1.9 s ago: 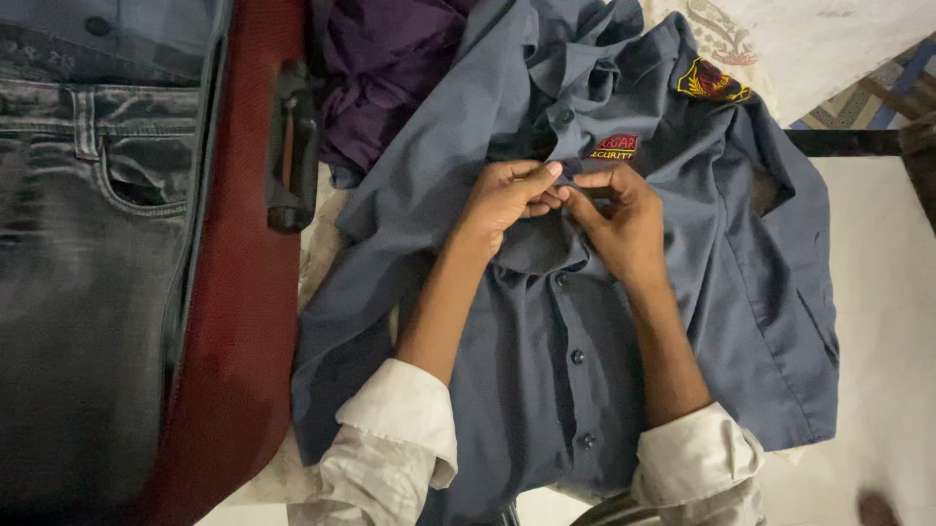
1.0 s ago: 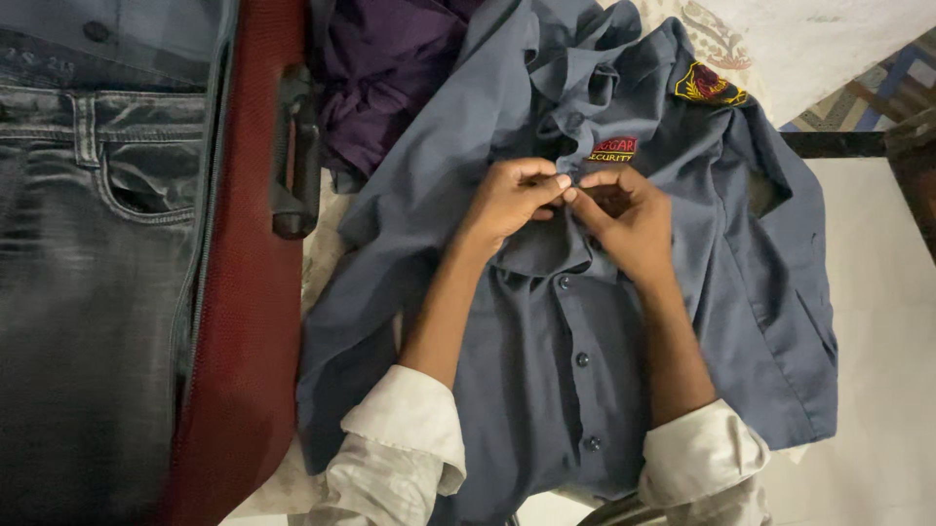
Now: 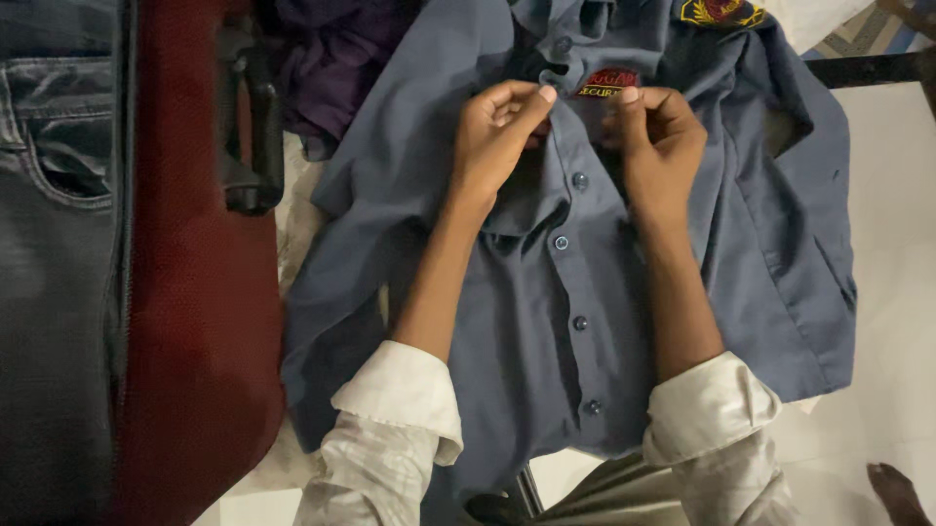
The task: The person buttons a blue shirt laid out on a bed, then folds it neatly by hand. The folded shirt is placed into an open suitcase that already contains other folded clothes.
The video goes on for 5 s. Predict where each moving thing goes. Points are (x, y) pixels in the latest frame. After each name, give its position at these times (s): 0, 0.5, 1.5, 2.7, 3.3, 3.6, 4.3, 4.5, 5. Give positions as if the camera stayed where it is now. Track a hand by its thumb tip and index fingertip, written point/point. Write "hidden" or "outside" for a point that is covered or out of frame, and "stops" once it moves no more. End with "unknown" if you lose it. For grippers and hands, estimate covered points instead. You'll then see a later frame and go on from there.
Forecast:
blue security uniform shirt: (562, 231) (562, 236) (566, 235) (575, 239) (578, 207) (572, 168) (530, 249) (527, 257) (540, 310)
left hand: (550, 91)/(554, 98) (573, 121)/(575, 117) (579, 135)/(562, 168) (588, 166)/(568, 189) (581, 138)/(565, 141) (583, 215)/(564, 175) (361, 392)/(350, 380) (357, 399)/(342, 389) (364, 440)/(355, 431)
right hand: (630, 94)/(623, 103) (600, 110)/(601, 104) (586, 134)/(593, 132) (591, 132)/(594, 139) (595, 115)/(597, 124) (570, 85)/(579, 90) (383, 410)/(372, 375) (379, 425)/(366, 388) (427, 383)/(419, 375)

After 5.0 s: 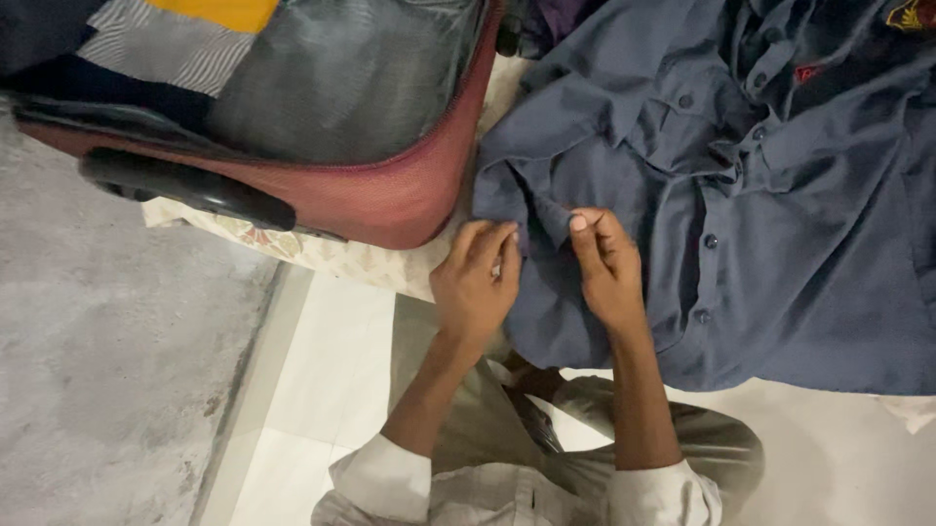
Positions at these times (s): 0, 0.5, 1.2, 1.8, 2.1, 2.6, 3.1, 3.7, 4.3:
blue security uniform shirt: (727, 178) (726, 199) (706, 203) (703, 202) (710, 198) (714, 195) (711, 197) (706, 199) (710, 207)
left hand: (512, 238)/(511, 225) (530, 243)/(528, 230) (525, 253)/(524, 242) (517, 250)/(517, 237) (524, 247)/(518, 236) (517, 243)/(517, 231) (511, 249)/(514, 240) (517, 250)/(516, 242) (519, 254)/(520, 243)
right hand: (578, 223)/(566, 222) (560, 241)/(558, 225) (540, 255)/(540, 241) (559, 245)/(539, 243) (531, 257)/(534, 243) (528, 252)/(539, 240) (528, 260)/(539, 248) (529, 256)/(540, 246) (531, 262)/(543, 254)

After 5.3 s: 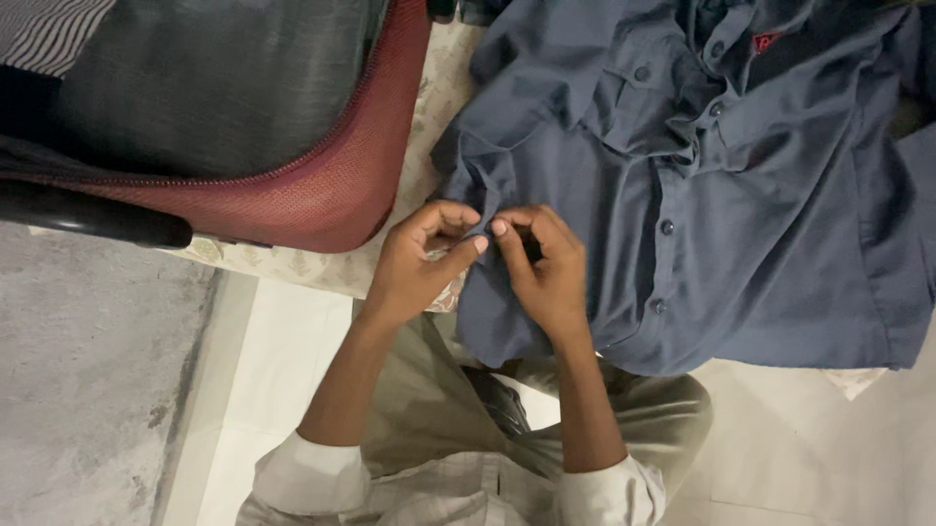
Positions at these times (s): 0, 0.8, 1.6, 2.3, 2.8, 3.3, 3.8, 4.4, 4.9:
blue security uniform shirt: (680, 161) (735, 162) (718, 128) (705, 133) (728, 136) (724, 158) (726, 173) (713, 171) (691, 187)
left hand: (481, 241)/(477, 222) (499, 215)/(495, 193) (489, 184)/(482, 172) (491, 184)/(483, 170) (487, 190)/(456, 142) (565, 305)/(551, 251) (564, 311)/(556, 264) (559, 316)/(559, 297) (561, 347)/(571, 326)
right hand: (498, 224)/(501, 220) (530, 216)/(532, 198) (895, 288)/(906, 283) outside (822, 292)/(860, 259) (571, 350)/(568, 345) (592, 335)/(627, 309) (601, 385)/(604, 369) (576, 365)/(596, 350)

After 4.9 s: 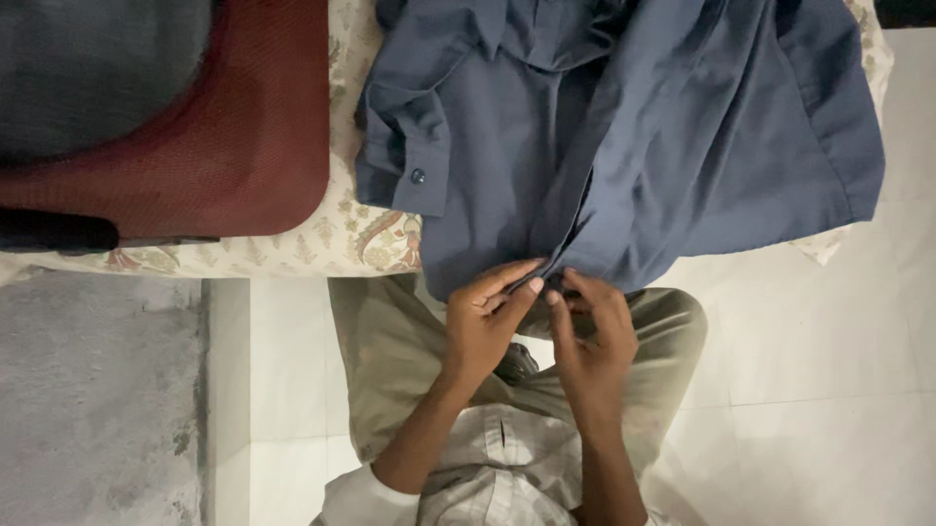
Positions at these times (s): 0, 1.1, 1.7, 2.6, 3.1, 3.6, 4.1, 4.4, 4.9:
blue security uniform shirt: (617, 73) (629, 83) (627, 91) (631, 101) (638, 101) (641, 109) (638, 117) (647, 110) (645, 116)
left hand: (534, 285)/(538, 261) (550, 301)/(553, 280) (570, 317)/(559, 284) (556, 306)/(551, 290) (558, 307)/(551, 299) (558, 310)/(552, 303) (564, 318)/(559, 305) (569, 313)/(564, 299) (565, 313)/(565, 300)
right hand: (554, 298)/(569, 276) (566, 298)/(578, 288) (572, 304)/(583, 296) (571, 309)/(578, 298) (566, 314)/(574, 301) (566, 311)/(576, 302) (583, 314)/(584, 308) stops

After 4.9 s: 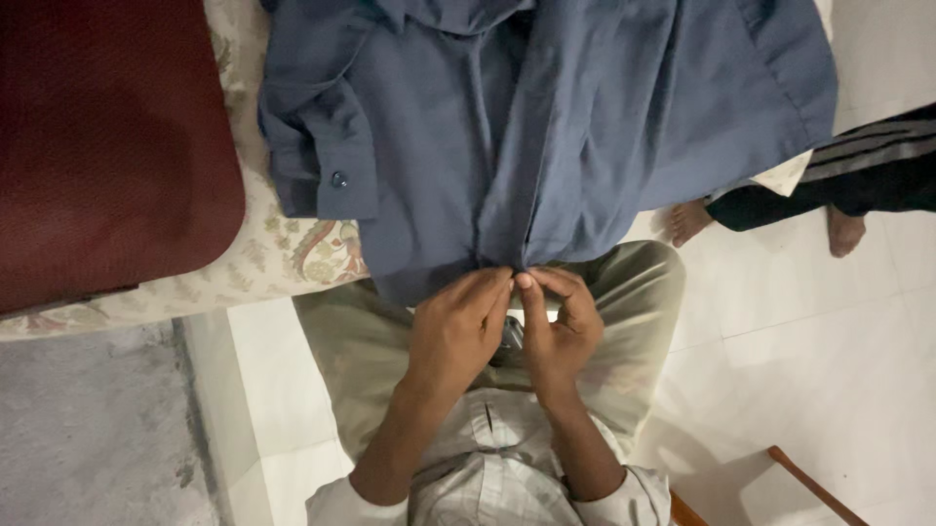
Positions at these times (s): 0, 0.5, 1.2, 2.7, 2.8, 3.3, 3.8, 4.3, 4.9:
blue security uniform shirt: (559, 56) (559, 58) (558, 53) outside outside (557, 9) (536, 81) (541, 84) (541, 55)
left hand: (507, 286)/(506, 272) (505, 281)/(506, 272) (511, 289)/(507, 280) (357, 197)/(288, 152) (357, 197)/(293, 154) (358, 219)/(291, 182) (557, 319)/(545, 300) (553, 335)/(541, 312) (559, 333)/(546, 308)
right hand: (525, 279)/(531, 272) (532, 277)/(537, 273) (531, 288)/(534, 276) (690, 219)/(667, 222) (700, 224)/(679, 215) (656, 259)/(641, 264) (593, 295)/(583, 294) (578, 318)/(575, 319) (582, 292)/(585, 294)

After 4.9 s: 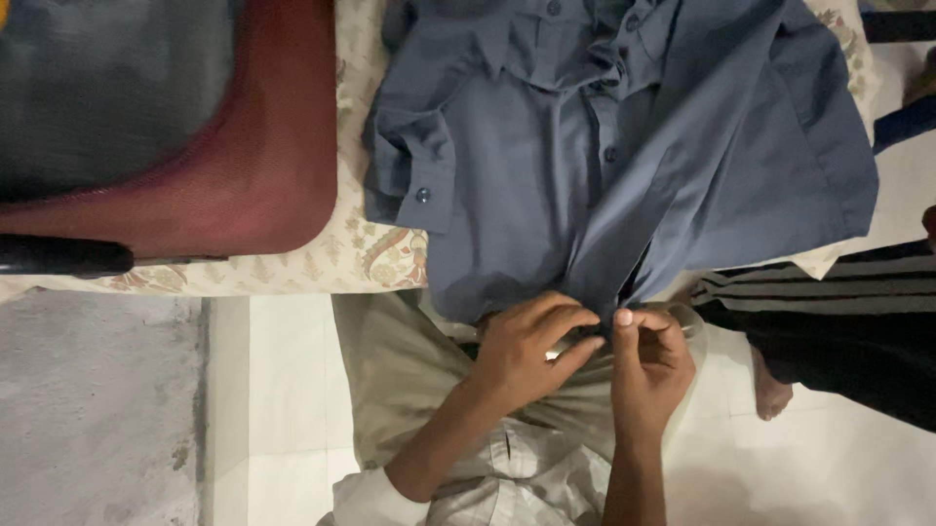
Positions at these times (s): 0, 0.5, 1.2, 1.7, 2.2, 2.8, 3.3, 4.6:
blue security uniform shirt: (614, 99) (611, 96) (611, 96) (611, 96) (556, 76) outside hidden outside
left hand: (600, 345)/(591, 319) (475, 183)/(440, 128) (471, 173)/(435, 130) (470, 23)/outside outside unknown
right hand: (625, 314)/(627, 318) (732, 214)/(741, 216) (713, 112)/(746, 82) (717, 24)/(766, 4) outside outside unknown

